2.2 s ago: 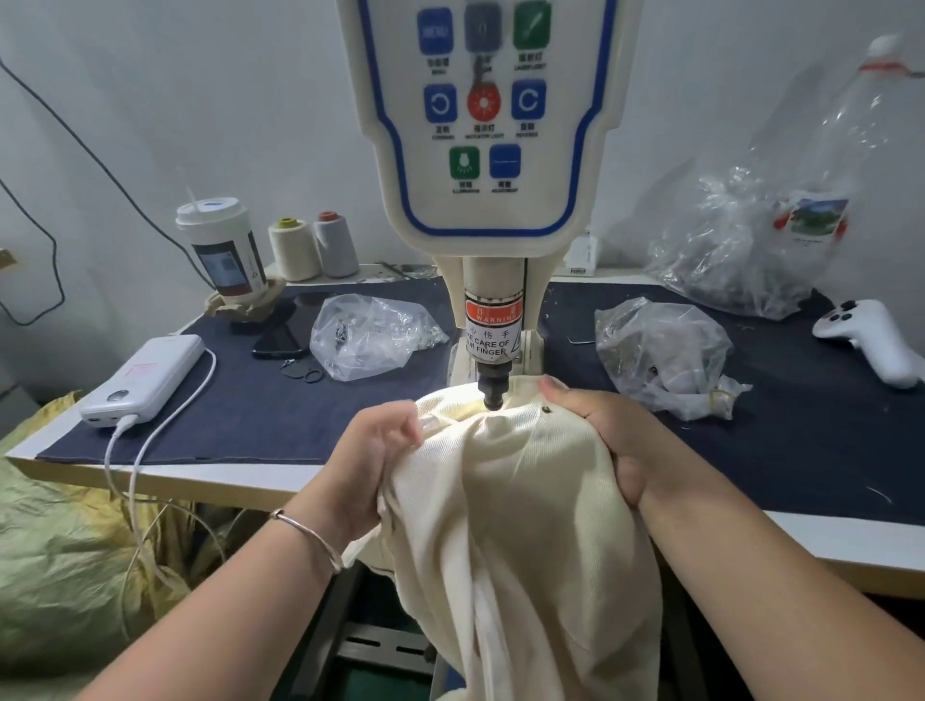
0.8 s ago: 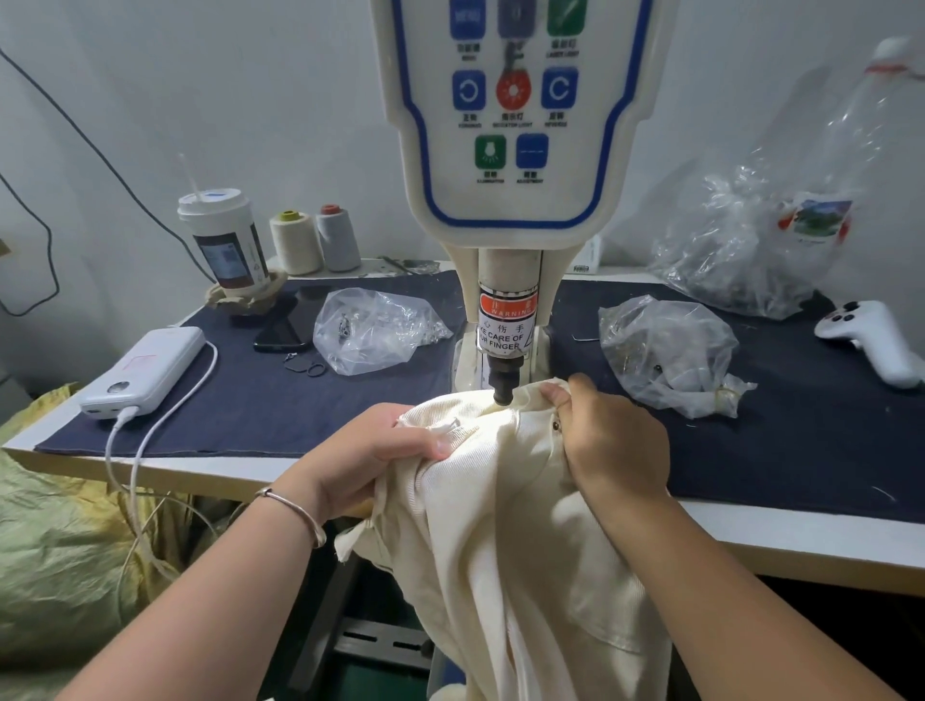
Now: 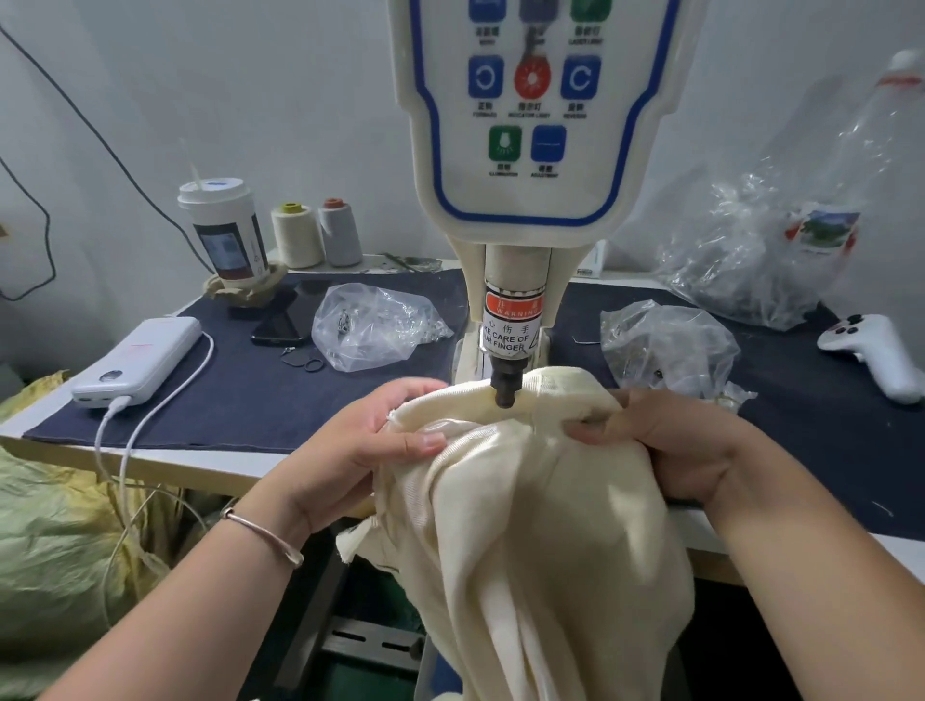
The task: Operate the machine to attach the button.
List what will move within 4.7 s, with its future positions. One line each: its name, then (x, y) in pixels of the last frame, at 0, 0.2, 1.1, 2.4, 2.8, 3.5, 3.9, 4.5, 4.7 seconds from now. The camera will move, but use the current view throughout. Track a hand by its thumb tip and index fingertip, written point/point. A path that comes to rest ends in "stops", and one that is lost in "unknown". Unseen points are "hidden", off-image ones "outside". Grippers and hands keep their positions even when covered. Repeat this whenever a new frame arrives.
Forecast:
cream trousers: (528, 535) (519, 540) (503, 543) (508, 547) (504, 553) (511, 550) (518, 561) outside outside
left hand: (446, 444)/(457, 396) (443, 439)/(455, 389) (456, 460)/(414, 471) (445, 446)/(419, 455) (446, 442)/(415, 454) (446, 444)/(413, 454) (431, 436)/(406, 443) (483, 602)/(515, 498) (625, 657)/(657, 609)
right hand: (567, 438)/(540, 427) (559, 428)/(534, 413) (530, 380)/(558, 435) (547, 390)/(554, 425) (558, 391)/(579, 427) (560, 392)/(580, 430) (568, 385)/(566, 416) (716, 542)/(737, 572) outside/(630, 488)

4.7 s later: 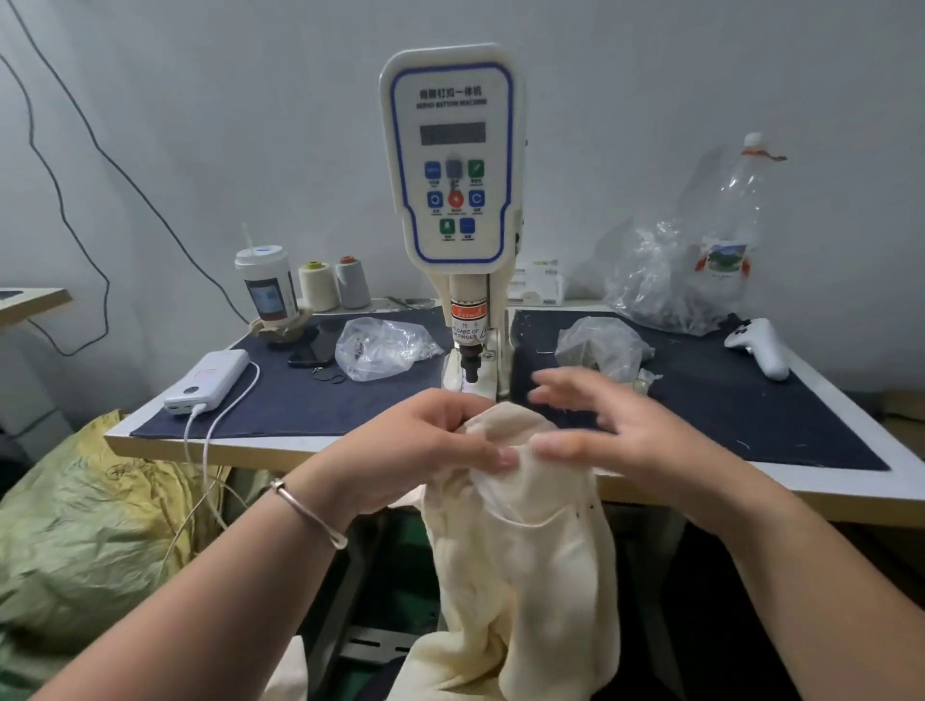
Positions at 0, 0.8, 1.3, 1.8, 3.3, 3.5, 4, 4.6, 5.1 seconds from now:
cream trousers: (517, 556) (629, 567) (590, 573) (580, 538) (382, 471) (382, 476) (393, 467) (397, 476) (397, 488)
left hand: (511, 459)/(532, 445) (490, 478)/(493, 470) (536, 461)/(522, 478) (430, 429)/(451, 418) (344, 402)/(350, 408) (335, 397)/(333, 386) (375, 397)/(364, 405) (381, 401)/(378, 406) (380, 402)/(376, 408)
right hand: (531, 461)/(516, 387) (754, 487)/(693, 460) (614, 485)/(562, 469) (668, 500)/(627, 480) (597, 375)/(588, 375) (583, 374)/(583, 383) (580, 373)/(577, 375) (584, 368)/(588, 373) (590, 370)/(596, 373)

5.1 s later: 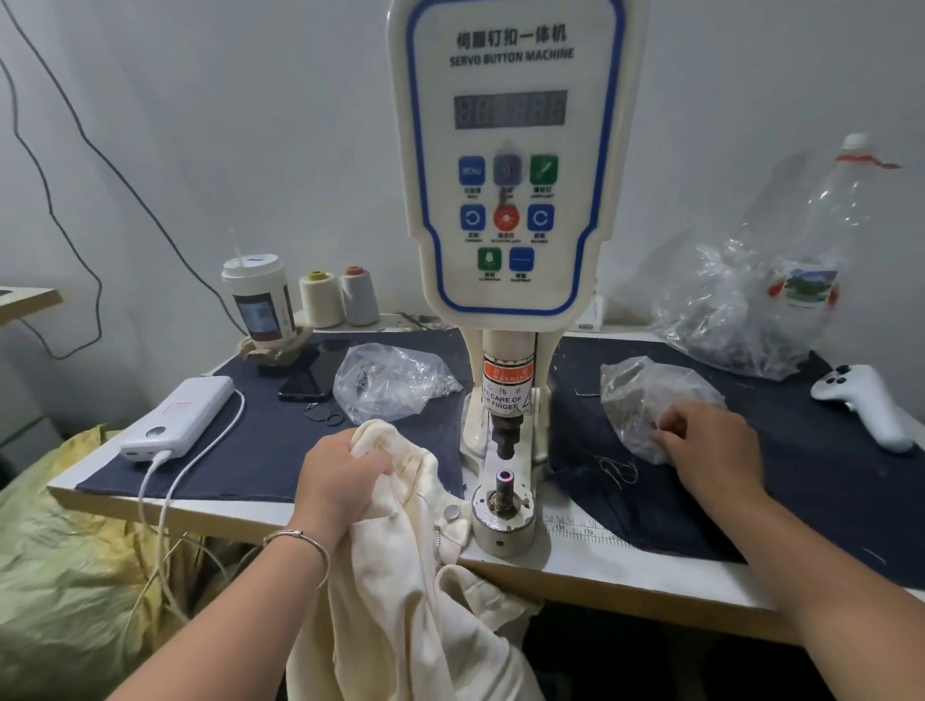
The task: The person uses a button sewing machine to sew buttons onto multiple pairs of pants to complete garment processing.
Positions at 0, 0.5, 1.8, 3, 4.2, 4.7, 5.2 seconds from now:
cream trousers: (402, 585) (403, 587) (404, 596) (367, 537) (355, 533) (363, 549) (389, 596)
left hand: (385, 464)/(378, 472) (386, 463)/(378, 474) (385, 462)/(386, 467) (347, 460)/(353, 455) (347, 460)/(349, 456) (349, 455)/(347, 453) (355, 458)/(358, 451)
right hand: (652, 429)/(660, 433) (599, 440)/(600, 435) (508, 457)/(504, 464) (380, 377)/(376, 372) (381, 381)/(384, 377) (384, 348)/(381, 358) (455, 516)/(456, 528)

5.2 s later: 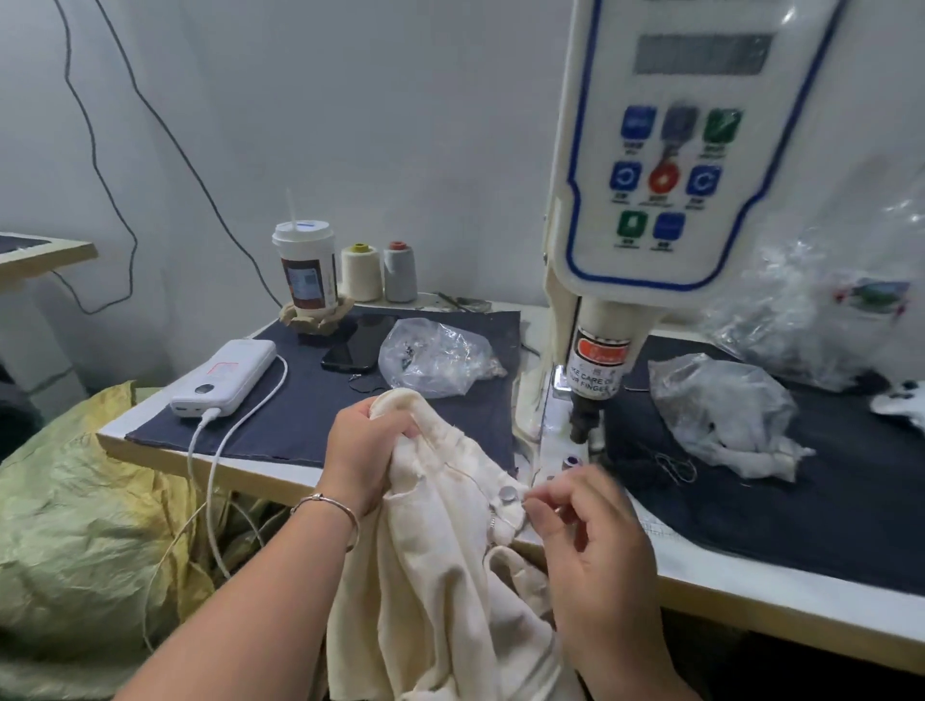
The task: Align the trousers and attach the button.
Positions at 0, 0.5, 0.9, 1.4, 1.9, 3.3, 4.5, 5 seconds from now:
cream trousers: (441, 571) (442, 562) (439, 561) (442, 574) (494, 679) outside outside (555, 617)
small metal button tack: (526, 494) (574, 450) (570, 447) (572, 461) (572, 461) (572, 461) (572, 461) hidden
left hand: (412, 431)/(412, 425) (417, 429)/(415, 426) (415, 431)/(415, 424) (415, 433)/(413, 429) (510, 529)/(529, 521) (660, 680)/(608, 584) (544, 618)/(583, 599) (526, 425)/(524, 481)
right hand: (524, 497)/(527, 508) (577, 449)/(584, 459) (570, 450)/(585, 455) (586, 462)/(589, 464) (568, 534)/(565, 476) (666, 570)/(697, 601) (681, 573)/(659, 548) (619, 459)/(620, 461)

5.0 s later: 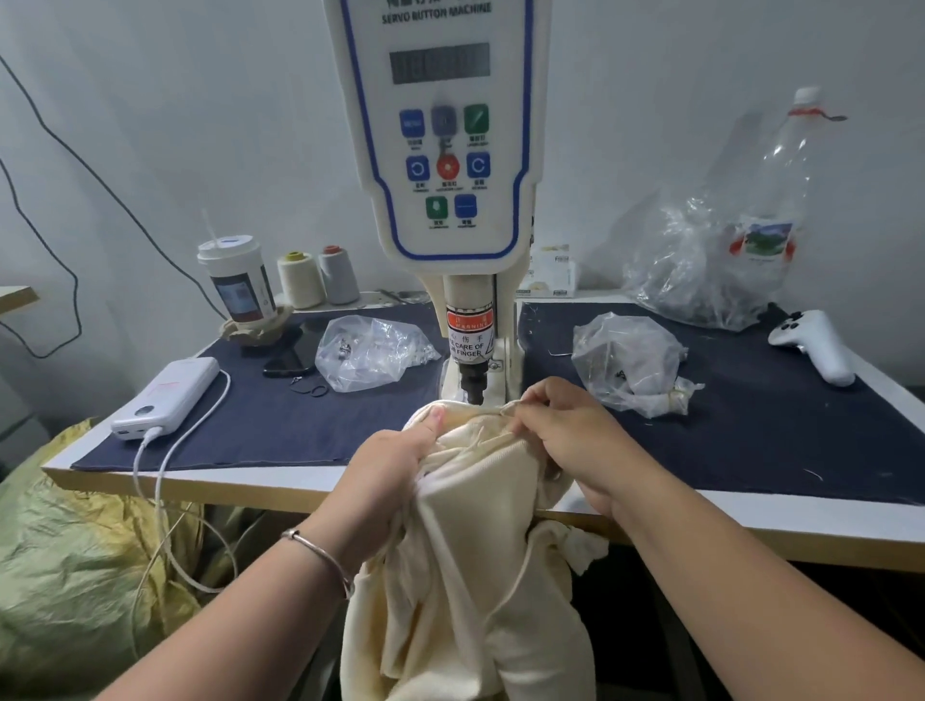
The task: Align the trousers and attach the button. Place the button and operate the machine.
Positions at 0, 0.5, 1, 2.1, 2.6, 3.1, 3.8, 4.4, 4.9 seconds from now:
cream trousers: (470, 561) (464, 538) (464, 537) (463, 547) (460, 545) (465, 548) (480, 571) (526, 623) (547, 607)
left hand: (436, 398)/(444, 450) (442, 392)/(443, 433) (447, 403)/(452, 438) (441, 425)/(436, 431) (435, 433)/(430, 435) (425, 411)/(432, 428) (454, 454)/(465, 472) (417, 625)/(431, 590) (444, 629)/(458, 608)
right hand: (514, 416)/(514, 417) (494, 419)/(505, 409) (501, 416)/(522, 404) (502, 426)/(514, 418) (502, 428)/(519, 423) (495, 420)/(520, 416) (519, 462)/(563, 457) (624, 465)/(664, 445) (639, 480)/(647, 457)

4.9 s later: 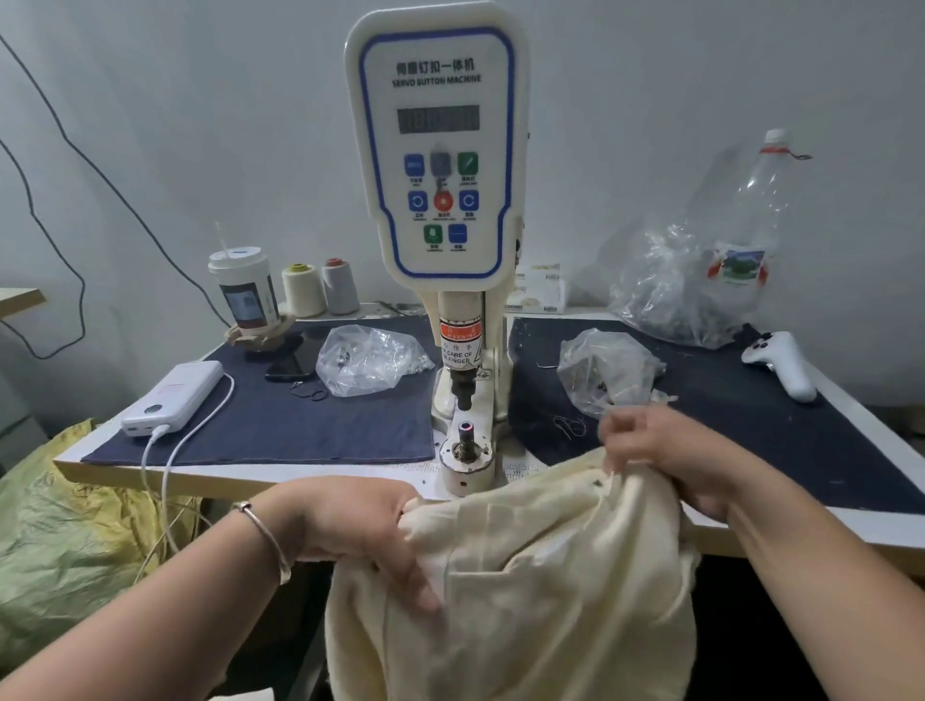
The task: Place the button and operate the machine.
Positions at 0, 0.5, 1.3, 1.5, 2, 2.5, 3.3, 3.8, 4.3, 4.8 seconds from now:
cream trousers: (520, 585) (426, 537) (415, 510) (416, 514) (414, 521) (409, 525) (406, 533) (374, 537) (370, 518) (372, 512)
left hand: (428, 601)/(441, 584) (375, 487)/(389, 490) (374, 451)/(387, 444) (373, 450)/(386, 444) (371, 448)/(383, 443) (371, 446)/(382, 444) (371, 446)/(378, 445) (358, 448)/(372, 442) (388, 444)/(360, 447) (385, 444)/(359, 448)
right hand: (606, 477)/(614, 456) (623, 397)/(605, 403) (596, 389)/(596, 398) (601, 386)/(597, 392) (559, 374)/(551, 383) (462, 414)/(469, 419) (471, 413)/(453, 413) (329, 378)/(324, 364) (346, 361)/(348, 364) (344, 371)/(344, 369)

